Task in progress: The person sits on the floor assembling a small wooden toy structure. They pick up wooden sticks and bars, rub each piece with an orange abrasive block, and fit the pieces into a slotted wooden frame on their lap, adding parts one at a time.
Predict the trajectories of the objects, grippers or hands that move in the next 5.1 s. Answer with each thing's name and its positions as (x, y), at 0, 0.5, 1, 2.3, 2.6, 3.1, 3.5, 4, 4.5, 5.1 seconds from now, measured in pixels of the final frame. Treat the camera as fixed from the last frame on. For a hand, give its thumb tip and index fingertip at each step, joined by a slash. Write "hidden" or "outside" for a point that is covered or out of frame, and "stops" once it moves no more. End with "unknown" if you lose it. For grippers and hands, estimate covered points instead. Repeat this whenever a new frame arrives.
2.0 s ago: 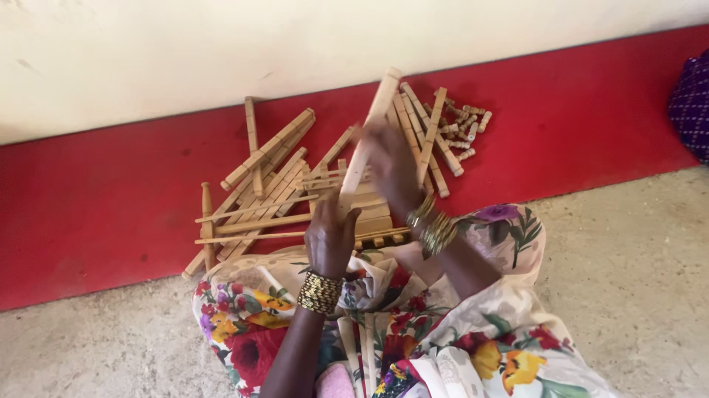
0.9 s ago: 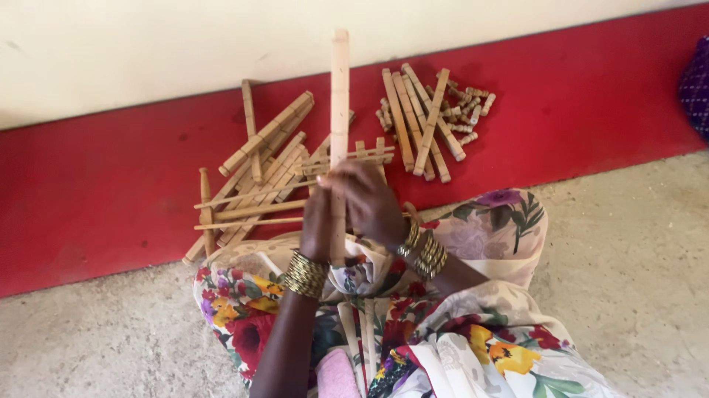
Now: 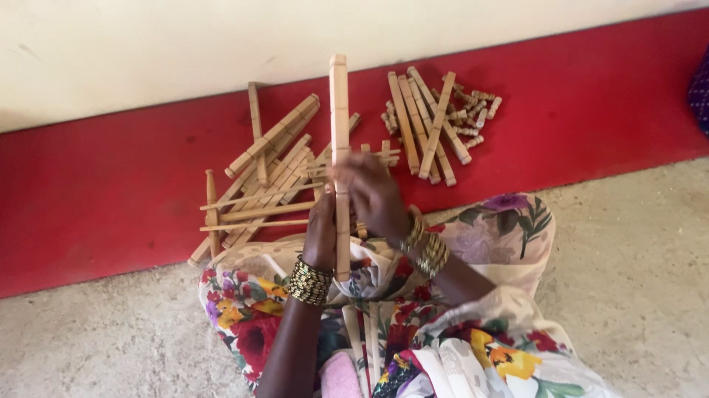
long grooved wooden bar: (341, 166) (314, 157) (341, 166) (345, 174) (314, 157) (333, 158) (318, 162) (330, 177) (333, 157) (330, 169)
small orange abrasive pad: (333, 172) hidden hidden (349, 107) (341, 137) (329, 186) (331, 153) (333, 106) (345, 130) (333, 163)
left hand: (324, 189)/(354, 198) (302, 174)/(323, 161) (328, 185)/(351, 193) (328, 184)/(361, 193) (297, 165)/(324, 157) (314, 171)/(345, 180) (301, 164)/(330, 157) (326, 188)/(337, 179) (341, 164)/(333, 151) (335, 172)/(322, 147)
right hand: (345, 171)/(333, 167) (335, 236)/(322, 226) (337, 161)/(327, 153) (356, 114)/(342, 101) (333, 218)/(315, 217) (333, 194)/(323, 193) (331, 192)/(319, 188) (346, 109)/(331, 98) (346, 137)/(339, 124) (346, 160)/(336, 153)

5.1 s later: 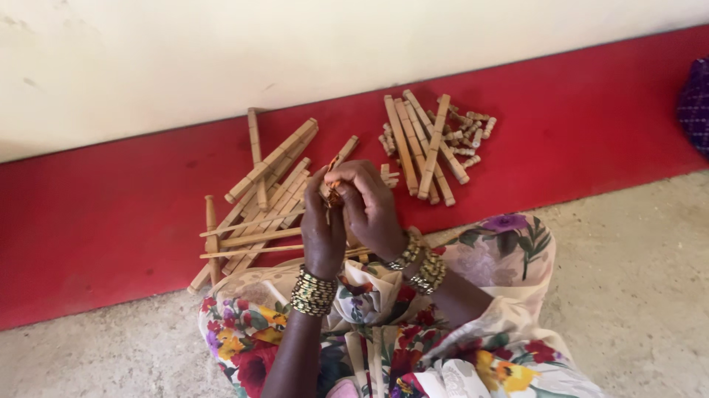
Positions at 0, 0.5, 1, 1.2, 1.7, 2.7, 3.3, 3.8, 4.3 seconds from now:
long grooved wooden bar: (330, 193) (329, 217) (317, 193) (282, 181) (309, 125) (356, 156) (362, 155) (363, 157) (343, 170)
small orange abrasive pad: (333, 189) (339, 202) (344, 213) (345, 216) (353, 219) (331, 221) (337, 193) (368, 137) hidden
left hand: (335, 197)/(322, 172) (321, 200)/(310, 168) (315, 193)/(303, 181) (255, 179)/(250, 170) (329, 196)/(337, 190) (341, 228)/(332, 203) (351, 227)/(333, 208) (362, 228)/(344, 213) (334, 195)/(315, 170)
right hand: (346, 186)/(336, 179) (330, 215)/(324, 193) (325, 212)/(324, 196) (333, 220)/(334, 194) (342, 223)/(331, 214) (338, 226)/(326, 213) (346, 204)/(337, 201) (377, 142)/(376, 129) (353, 195)/(346, 197)

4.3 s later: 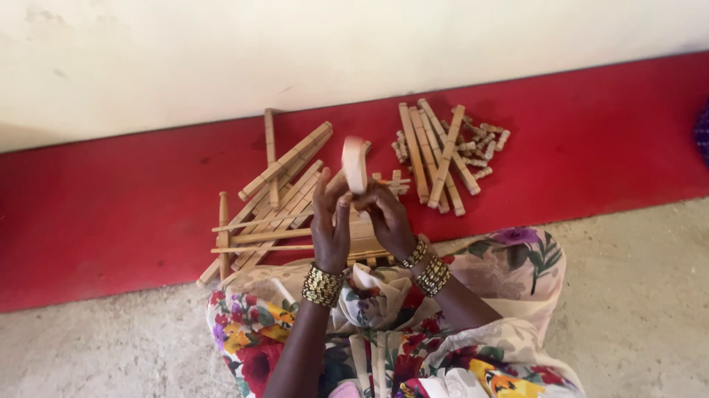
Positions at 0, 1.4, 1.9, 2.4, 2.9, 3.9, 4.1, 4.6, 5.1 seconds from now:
long grooved wooden bar: (356, 175) (337, 197) (342, 196) (336, 190) (329, 184) (324, 191) (330, 191) (310, 207) (347, 132)
small orange abrasive pad: hidden (338, 187) (352, 184) (344, 174) (356, 187) (356, 189) (358, 193) (362, 201) (365, 208)
left hand: (346, 199)/(328, 173) (347, 202)/(334, 179) (348, 197)/(331, 187) (333, 195)/(324, 174) (330, 187)/(317, 170) (335, 185)/(321, 173) (338, 195)/(328, 188) (346, 209)/(340, 205) (357, 200)/(357, 197)
right hand: (364, 200)/(357, 201) (348, 212)/(343, 176) (361, 193)/(355, 172) (353, 204)/(348, 175) (349, 207)/(342, 174) (341, 201)/(339, 174) (340, 198)/(339, 175) (347, 213)/(346, 194) (358, 219)/(354, 200)

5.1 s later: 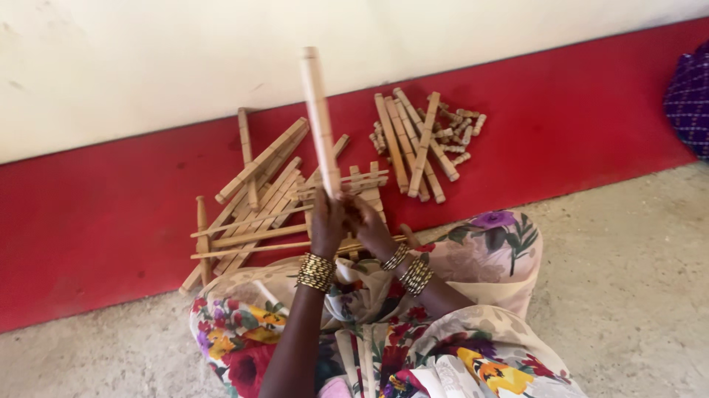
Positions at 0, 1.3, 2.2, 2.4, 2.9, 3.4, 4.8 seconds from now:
long grooved wooden bar: (322, 127) (410, 141) stops
long grooved wooden bar: (248, 158) (248, 158) (251, 165) (243, 198) (259, 200) (309, 188) (302, 189)
small orange abrasive pad: (347, 202) (344, 219) (282, 204) (285, 214) (302, 196) (324, 192) hidden
left hand: (339, 195)/(339, 192) (288, 205)/(284, 200) (275, 201)/(276, 211) (247, 223)/(245, 226) (261, 203)/(252, 199) (308, 192)/(304, 177) (311, 194)/(305, 190)
right hand: (340, 214)/(335, 195) (340, 216)/(332, 205) (274, 199)/(267, 193) (286, 211)/(275, 202) (306, 202)/(302, 182) (341, 203)/(323, 185) (318, 202)/(313, 188)

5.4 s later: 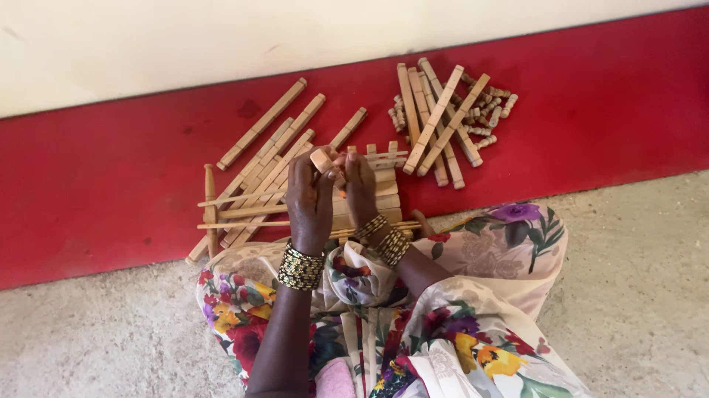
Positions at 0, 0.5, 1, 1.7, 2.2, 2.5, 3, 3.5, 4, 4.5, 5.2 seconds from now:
long grooved wooden bar: (328, 168) (311, 167) (330, 174) (315, 173) (313, 181) (334, 180) (321, 167) (309, 166) (340, 163) (325, 167) (327, 166)
small orange abrasive pad: (340, 175) (332, 177) (347, 180) (332, 174) (338, 193) (362, 154) (330, 145) hidden hidden hidden (339, 156)
left hand: (329, 167)/(320, 157) (311, 167)/(302, 146) (322, 168)/(319, 143) (318, 166)/(307, 139) (309, 167)/(298, 152) (323, 165)/(305, 142) (326, 168)/(316, 145) (316, 168)/(304, 146) (340, 164)/(340, 137) (319, 172)/(306, 146) (322, 170)/(318, 138)
right hand: (355, 150)/(338, 160) (330, 184)/(326, 167) (351, 168)/(339, 164) (334, 168)/(318, 168) (332, 203)/(330, 183) (365, 161)/(351, 163) (341, 166)/(333, 149) (331, 193)/(326, 163) (346, 179)/(343, 155) (343, 188)/(339, 166) (341, 168)/(339, 141)

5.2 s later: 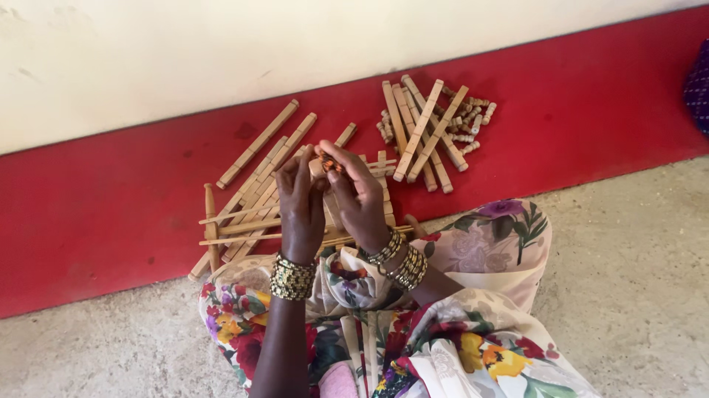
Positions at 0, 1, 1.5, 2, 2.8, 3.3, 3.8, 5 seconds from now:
long grooved wooden bar: (320, 176) (319, 185) (293, 179) (305, 171) (305, 180) (313, 181) (304, 182) (342, 131)
small orange abrasive pad: (330, 165) hidden hidden hidden hidden hidden (320, 192) (352, 175)
left hand: (316, 179)/(310, 150) (301, 178)/(287, 159) (298, 169)/(289, 154) (304, 174)/(295, 153) (304, 177)/(297, 151) (307, 182)/(301, 165) (311, 186)/(306, 175) (332, 192)/(349, 194)
right hand: (333, 176)/(329, 151) (340, 193)/(335, 176) (316, 185)/(308, 165) (323, 176)/(312, 156) (313, 185)/(309, 158) (333, 196)/(328, 172) (328, 198)/(322, 181) (352, 186)/(348, 169)

